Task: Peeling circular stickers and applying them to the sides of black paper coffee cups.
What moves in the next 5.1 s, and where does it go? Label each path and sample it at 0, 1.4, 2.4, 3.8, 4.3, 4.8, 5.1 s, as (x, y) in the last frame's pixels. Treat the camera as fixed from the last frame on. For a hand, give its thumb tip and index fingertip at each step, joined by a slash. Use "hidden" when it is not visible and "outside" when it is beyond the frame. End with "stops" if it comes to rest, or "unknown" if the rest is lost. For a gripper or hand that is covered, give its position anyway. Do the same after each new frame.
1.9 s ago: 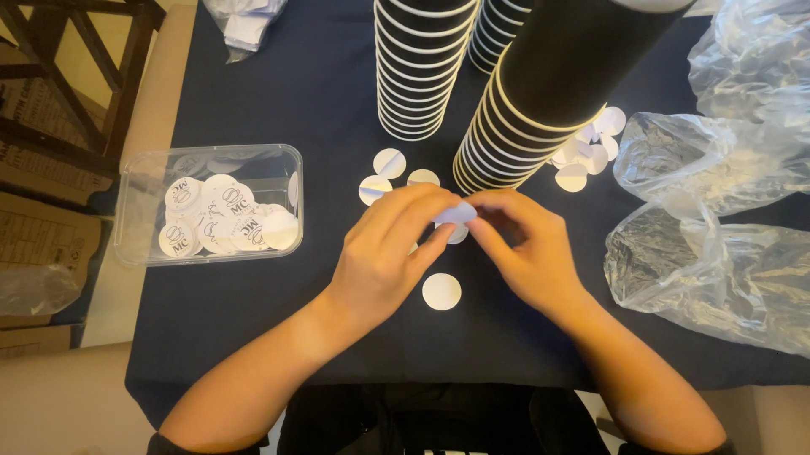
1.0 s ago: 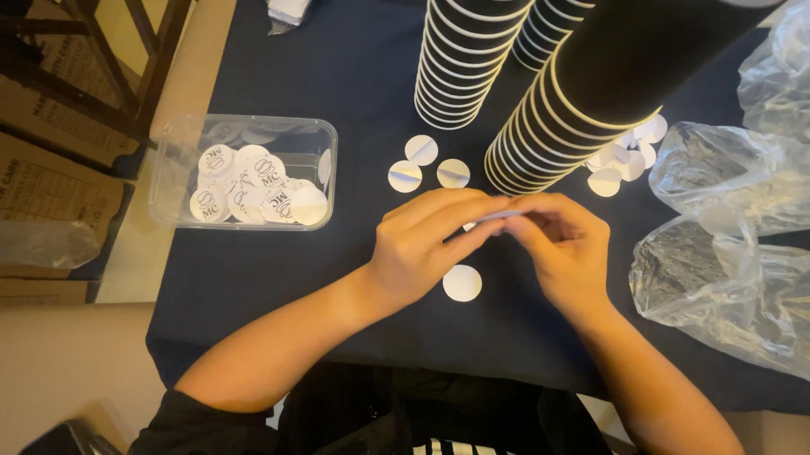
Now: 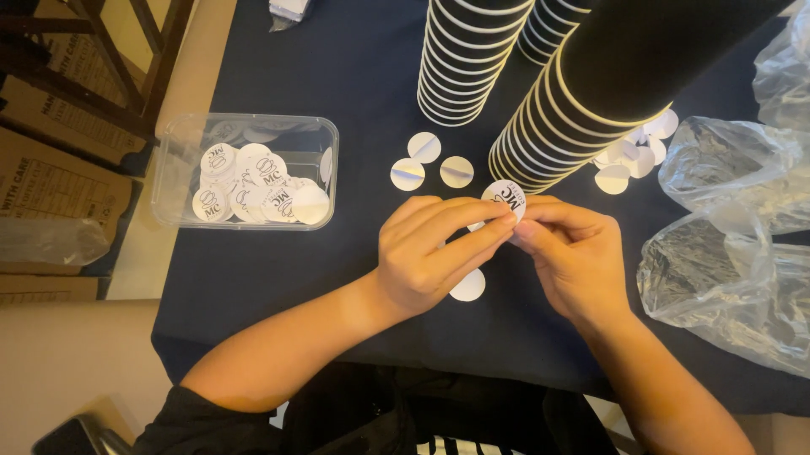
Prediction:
round white MC logo sticker: (504, 201) (502, 199) (511, 214) (527, 240) (526, 242) (536, 256) (534, 252)
long clear plastic sleeve: (732, 291) (732, 291) (732, 291) hidden hidden (756, 230) (747, 254)
left hand: (503, 225)/(510, 221) (506, 223)/(512, 220) (506, 222)/(508, 213) (512, 247)/(510, 245) (510, 245)/(511, 245) (520, 258)/(517, 260) (518, 254)/(515, 258)

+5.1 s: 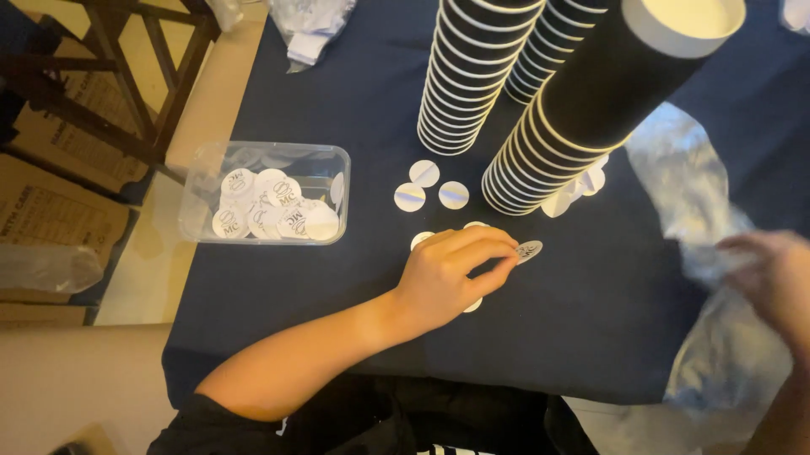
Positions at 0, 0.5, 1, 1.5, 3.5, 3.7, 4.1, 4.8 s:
round white MC logo sticker: (528, 252) (532, 254) (532, 259) (532, 257) (526, 252) (523, 248) (516, 235) (508, 221)
long clear plastic sleeve: (715, 265) (732, 232) (698, 264) (731, 247) (772, 225) (762, 159) stops
left hand: (514, 254)/(512, 257) (520, 257)/(517, 256) (519, 260)/(516, 262) (517, 258)/(516, 258) (511, 254)/(510, 257) (509, 252)/(507, 254) (510, 245)/(503, 253) (502, 232)/(503, 231)
right hand: (724, 276)/(719, 249) (762, 161)/(765, 117) (646, 183)/(670, 153) (656, 188)/(691, 155) (737, 239)/(769, 203) (694, 334)/(712, 268) (653, 296)/(655, 268) (509, 240)/(515, 233)

